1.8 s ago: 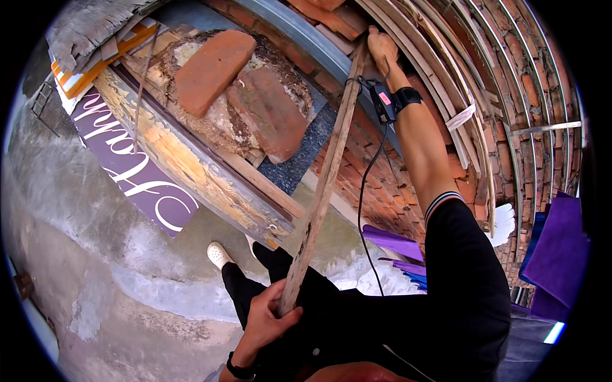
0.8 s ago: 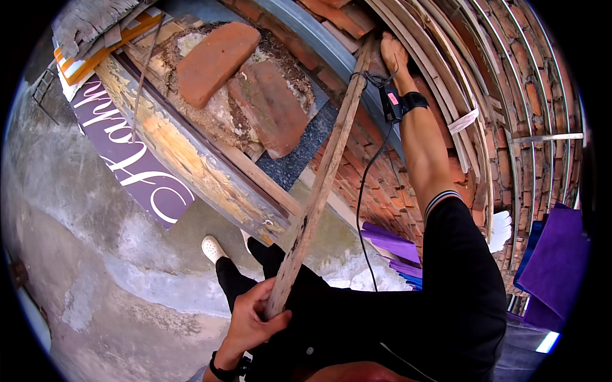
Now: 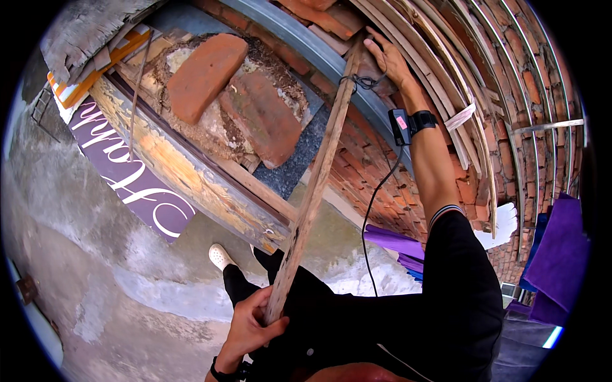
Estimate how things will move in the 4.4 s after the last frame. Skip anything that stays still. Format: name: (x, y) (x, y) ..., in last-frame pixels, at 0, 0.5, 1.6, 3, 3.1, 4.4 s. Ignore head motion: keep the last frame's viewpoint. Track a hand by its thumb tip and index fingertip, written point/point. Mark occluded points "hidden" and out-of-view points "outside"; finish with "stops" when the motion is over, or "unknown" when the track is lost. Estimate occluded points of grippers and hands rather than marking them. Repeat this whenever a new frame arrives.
long wooden stick: (317, 181) (311, 173) (271, 161) (281, 167) (283, 168) (292, 174)
left hand: (279, 319)/(274, 287) (271, 317)/(268, 287) (220, 296)/(221, 264) (227, 300)/(228, 265) (229, 302)/(230, 268) (240, 307)/(241, 271)
right hand: (356, 38)/(360, 22) (355, 27)/(357, 26) (342, 19)/(346, 13) (350, 36)/(357, 27) (350, 37)/(358, 27) (357, 36)/(363, 28)

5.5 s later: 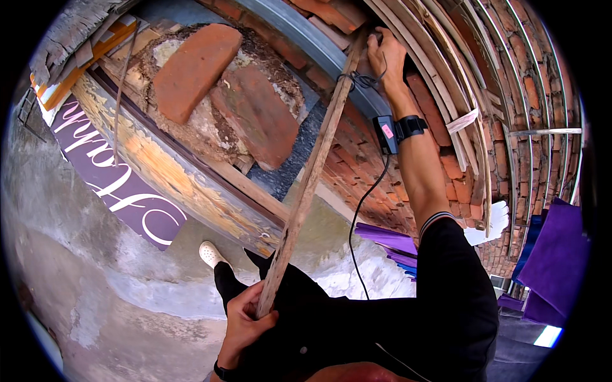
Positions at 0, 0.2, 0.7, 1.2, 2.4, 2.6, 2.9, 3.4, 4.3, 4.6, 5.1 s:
long wooden stick: (312, 178) (315, 178) (315, 174) (311, 168) (304, 170) (302, 170) (292, 177) (282, 169) (289, 172) (288, 168) (292, 174)
short pointed wooden wedge: hidden hidden hidden hidden hidden (404, 104) (365, 198) (332, 180) (297, 162) (268, 163) hidden
left hand: (269, 313)/(261, 278) (278, 311)/(270, 278) (279, 306)/(271, 274) (275, 305)/(268, 274) (270, 310)/(264, 278) (268, 309)/(262, 278) (256, 299)/(253, 268) (245, 292)/(243, 260) (248, 300)/(249, 265) (247, 301)/(246, 268) (246, 293)/(247, 262)
right hand: (364, 31)/(370, 24) (363, 30)/(370, 23) (376, 47)/(383, 41) (355, 55)/(359, 38) (399, 67)/(406, 62) (415, 101)/(421, 97) (376, 172)/(374, 165) (367, 148)/(366, 142) (313, 131)/(309, 130) (291, 132)/(299, 129) (273, 187)/(259, 179)

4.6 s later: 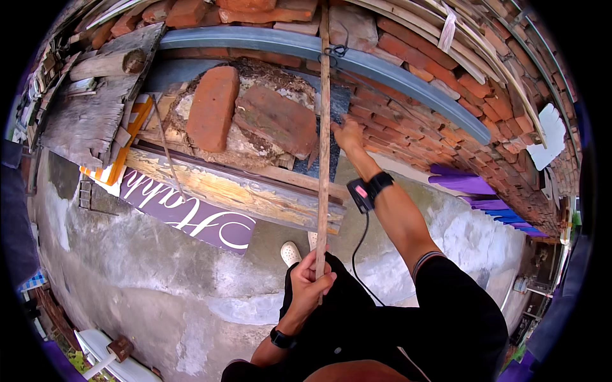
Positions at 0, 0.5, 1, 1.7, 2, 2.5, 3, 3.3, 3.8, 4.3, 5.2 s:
long wooden stick: (324, 145) (325, 147) (321, 148) (323, 144) (325, 143) (321, 145) (312, 145) (315, 142) (320, 142) (290, 142) (329, 141)
left hand: (324, 274)/(318, 244) (323, 267)/(318, 238) (313, 263)/(311, 236) (317, 265)/(316, 236) (321, 264)/(320, 234) (313, 268)/(312, 237) (302, 267)/(301, 236) (306, 266)/(305, 236) (313, 260)/(309, 233) (271, 248)/(272, 220) (327, 262)/(324, 239)
right hand: (323, 116)/(330, 111) (310, 164)/(301, 163) (304, 139)/(300, 141) (304, 140)/(301, 136) (308, 138)/(303, 143) (303, 143)/(299, 140) (294, 138)/(291, 139) (295, 135)/(293, 131) (302, 137)/(300, 139) (275, 128)/(273, 129) (312, 137)/(307, 134)

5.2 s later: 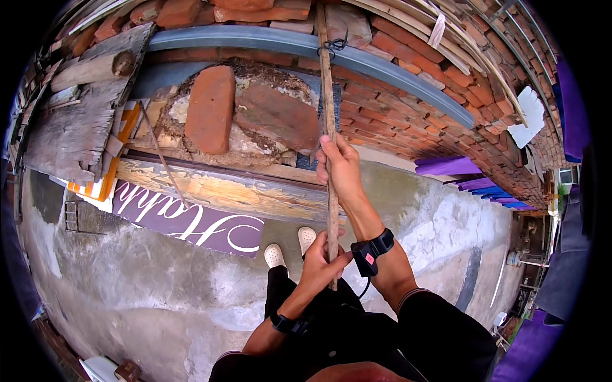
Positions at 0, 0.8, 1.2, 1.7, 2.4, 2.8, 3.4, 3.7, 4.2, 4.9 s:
long wooden stick: (331, 136) (292, 133) (292, 133) (287, 130) (294, 135) (299, 141) (309, 142) (310, 141) (299, 151) (294, 163)
left hand: (340, 252)/(333, 231) (281, 252)/(278, 239) (279, 249)/(279, 234) (274, 250)/(271, 236) (285, 245)/(282, 232) (291, 244)/(288, 232) (308, 245)/(302, 235) (309, 252)/(303, 240) (293, 264)/(289, 253) (287, 275)/(282, 263)
right hand: (315, 132)/(308, 130) (273, 130)/(270, 130) (274, 127)/(271, 124) (277, 115)/(269, 116) (284, 109)/(281, 119) (287, 109)/(283, 114) (297, 90)/(292, 100) (294, 97)/(291, 105) (284, 108)/(284, 118) (332, 108)/(332, 107)

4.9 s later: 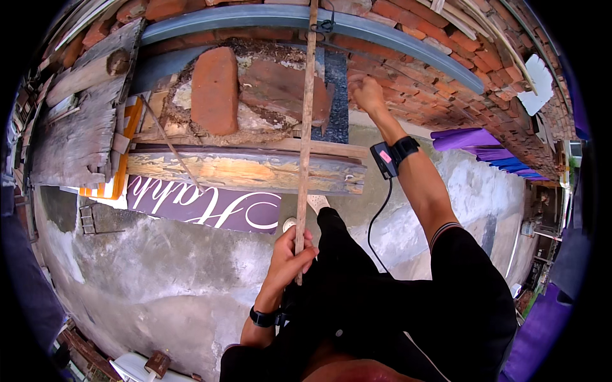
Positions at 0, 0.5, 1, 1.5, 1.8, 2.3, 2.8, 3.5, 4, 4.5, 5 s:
long wooden stick: (306, 136) (301, 117) (309, 114) (316, 119) (318, 120) (323, 118) (324, 119) (328, 115) (331, 114) stops
short pointed wooden wedge: (329, 97) (325, 100) (342, 132) (422, 109) outside outside hidden hidden hidden hidden hidden
left hand: (307, 248)/(301, 236) (303, 259)/(297, 247) (311, 253)/(304, 241) (315, 249)/(308, 237) (316, 250)/(310, 237) (320, 254)/(313, 242) (321, 256)/(314, 242) (323, 255)/(317, 244) stops
right hand: (339, 78)/(339, 76) (313, 102)/(322, 87) (354, 111)/(351, 111) (433, 116)/(429, 120) (388, 13)/(378, 12) outside outside outside outside outside outside

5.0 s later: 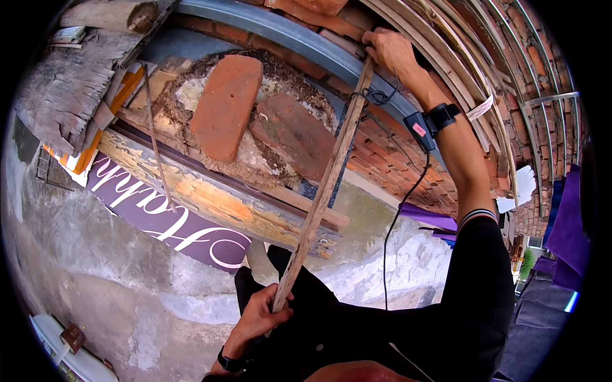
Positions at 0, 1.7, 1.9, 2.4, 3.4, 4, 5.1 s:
right hand: (359, 41)/(356, 35) (348, 47)/(346, 47) (345, 47)/(344, 46) (341, 49)/(344, 50) (354, 46)/(351, 40) (354, 45)/(349, 36) (371, 36)/(381, 33)

